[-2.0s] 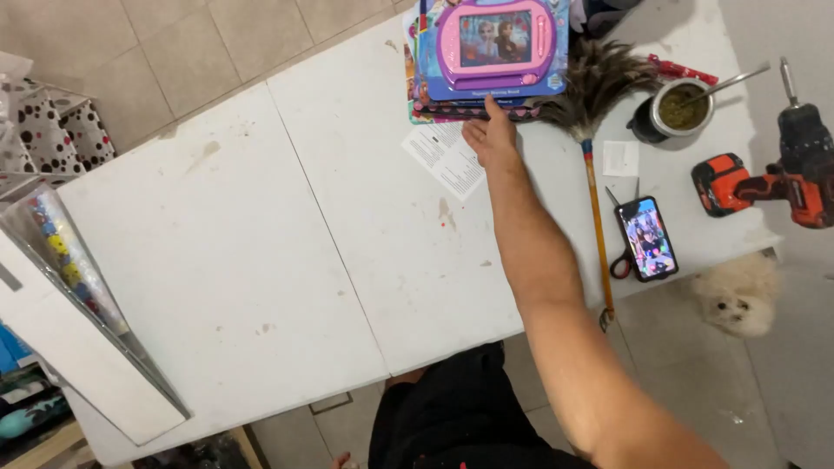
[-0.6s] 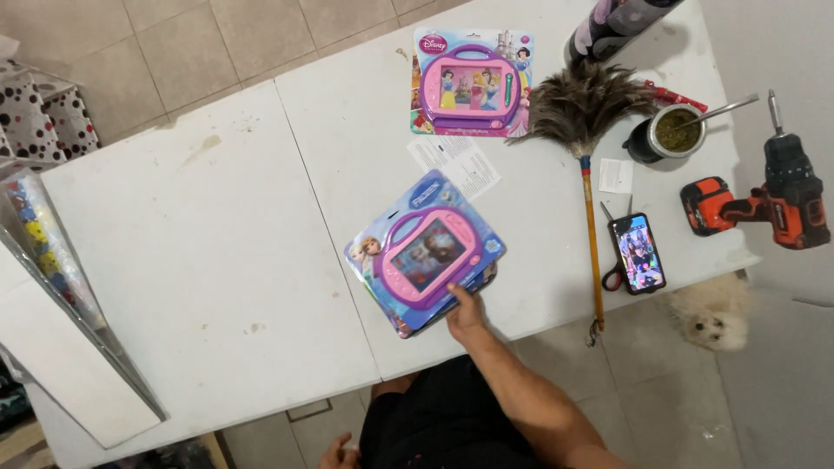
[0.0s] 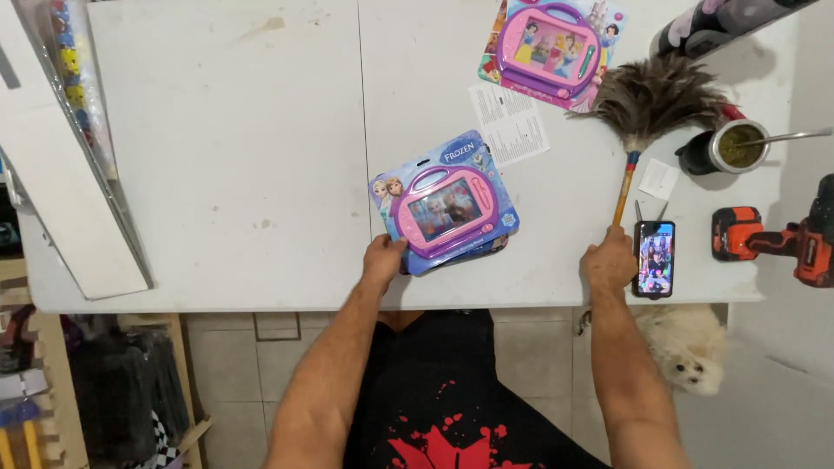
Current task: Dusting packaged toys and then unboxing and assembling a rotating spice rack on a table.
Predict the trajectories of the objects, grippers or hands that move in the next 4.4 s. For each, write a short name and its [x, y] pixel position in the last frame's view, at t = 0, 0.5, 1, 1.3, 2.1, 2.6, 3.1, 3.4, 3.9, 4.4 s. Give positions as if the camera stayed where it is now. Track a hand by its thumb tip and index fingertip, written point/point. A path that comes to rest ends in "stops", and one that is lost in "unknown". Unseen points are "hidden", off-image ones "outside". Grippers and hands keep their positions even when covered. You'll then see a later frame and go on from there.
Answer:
Frozen packaged drawing board: [444, 205] [446, 198] [451, 201] [447, 195] [299, 163] [265, 166] stops
Spider-Man packaged drawing board: [453, 258] [448, 251] [440, 257] [440, 257] [440, 257] [447, 206] [433, 205] [421, 199] [425, 196] [387, 117]
Kuromi packaged drawing board: [493, 248] [413, 278] [265, 259] stops
feather duster with orange handle: [635, 150] [498, 200] [451, 238] [416, 299] [522, 283] [421, 260] [443, 246] [489, 289] [421, 252] [518, 260]
left hand: [409, 238]/[394, 236] [398, 216]/[387, 210] [394, 228]/[393, 217] [371, 187]/[379, 183] [225, 175]/[223, 173] [374, 190]/[374, 177] [380, 171]/[383, 168] [367, 169]/[369, 164] [364, 189]/[367, 174] [323, 128]/[314, 111]
right hand: [596, 247]/[611, 234] [519, 305]/[514, 293] [472, 332]/[472, 323] [463, 401]/[461, 396] [509, 394]/[508, 384] [462, 354]/[460, 346] [477, 346]/[474, 337] [480, 396]/[474, 387] [435, 370]/[431, 362] [502, 373]/[501, 365]

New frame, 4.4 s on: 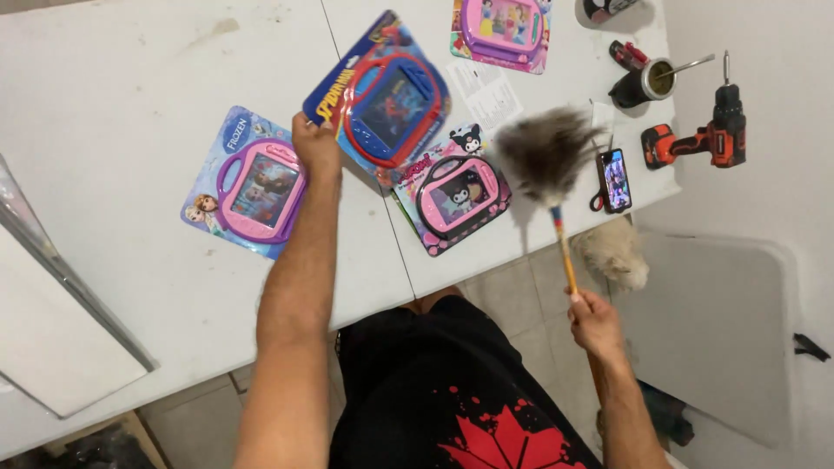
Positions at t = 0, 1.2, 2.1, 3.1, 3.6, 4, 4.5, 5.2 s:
Spider-Man packaged drawing board: [388, 102] [365, 88] stops
Kuromi packaged drawing board: [455, 193] [450, 191] [226, 257] [192, 278] stops
feather duster with orange handle: [554, 201] [517, 210] [559, 214] [463, 301] [558, 173] [577, 195] [573, 208] [583, 205]
left hand: [330, 125]/[317, 109] [398, 183]/[398, 177] [150, 301]/[141, 292] [401, 232]/[401, 213] [463, 89]/[455, 83] [510, 31]/outside [502, 1]/outside outside
right hand: [577, 295]/[568, 291] [568, 286]/[562, 282] [584, 293]/[580, 287] [563, 335]/[546, 330] [598, 244]/[588, 247] [617, 262]/[609, 264] [611, 274]/[605, 274] [618, 271]/[612, 272]

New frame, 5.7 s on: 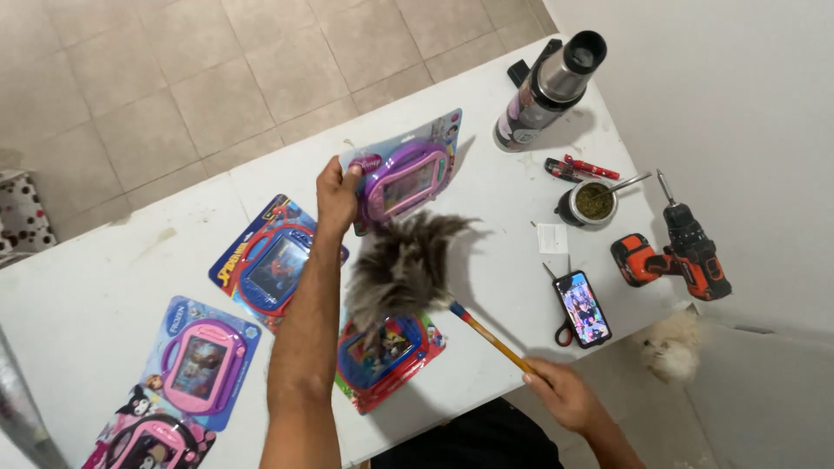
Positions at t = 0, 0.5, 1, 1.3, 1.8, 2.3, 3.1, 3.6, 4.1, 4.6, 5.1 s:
Mickey Mouse packaged drawing board: [382, 348] [382, 348] [382, 348] [382, 348] [372, 337] [370, 350] outside outside outside outside hidden
Disney Princess packaged drawing board: [405, 177] [232, 273] [336, 404] [374, 374] [379, 345] [380, 358] outside outside outside outside hidden
feather duster with orange handle: [443, 301] [359, 261] [499, 262] [495, 281] [495, 281] [495, 281] [495, 281] hidden hidden hidden hidden
left hand: [355, 167]/[360, 170] [157, 311]/[155, 316] [251, 410]/[252, 408] [310, 368]/[315, 365] [337, 368]/[326, 373] [351, 387]/[338, 379] outside outside outside outside unknown
right hand: [526, 373]/[523, 386] [428, 378]/[422, 364] [515, 356]/[519, 341] [402, 377]/[418, 350] [411, 338]/[431, 309] [408, 337]/[425, 315] outside outside outside unknown

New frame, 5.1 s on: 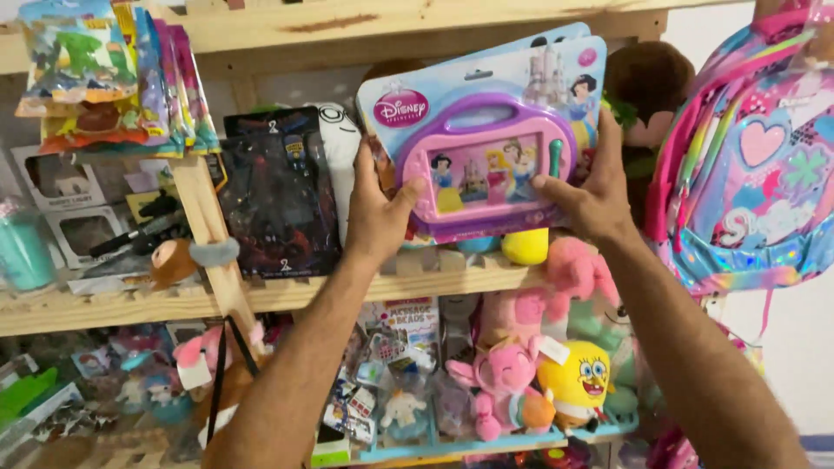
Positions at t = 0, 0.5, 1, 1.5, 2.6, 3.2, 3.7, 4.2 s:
Mickey Mouse packaged drawing board: [482, 128] [521, 41] [505, 42] outside [492, 22] [489, 21] [498, 23] [486, 44]
Disney Princess packaged drawing board: [485, 154] [524, 55] [500, 77] [508, 91] [483, 218] [493, 226] [494, 231] [498, 223]
left hand: [433, 171]/[373, 129] [471, 79]/[429, 42] [448, 99]/[415, 83] [448, 120]/[420, 84] [412, 245]/[390, 221] [415, 249]/[399, 212] [415, 251]/[399, 217] [425, 245]/[407, 213]
right hand: [529, 178]/[590, 99] [558, 85]/[603, 47] [641, 14]/[578, 25] [591, 24]/[600, 16] [560, 3]/outside [565, 12]/outside [569, 4]/outside [556, 39]/[560, 20]

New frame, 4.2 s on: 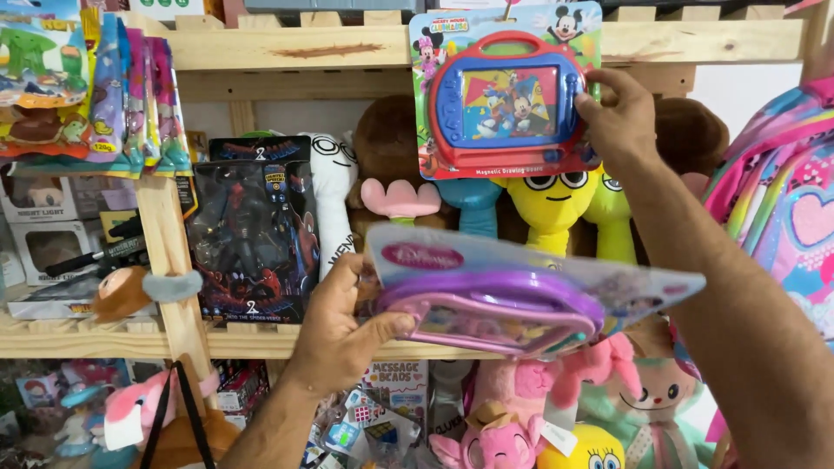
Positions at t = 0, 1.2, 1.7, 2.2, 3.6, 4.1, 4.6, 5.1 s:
Mickey Mouse packaged drawing board: [506, 94] [498, 160] hidden hidden hidden hidden hidden hidden
Disney Princess packaged drawing board: [508, 300] [506, 79] [509, 95] hidden hidden hidden hidden hidden
left hand: [416, 319]/[398, 276] [442, 55]/[421, 41] [444, 146]/[433, 116] unknown
right hand: [583, 95]/[588, 76] [578, 100]/[597, 63] [600, 205]/[621, 156] outside unknown

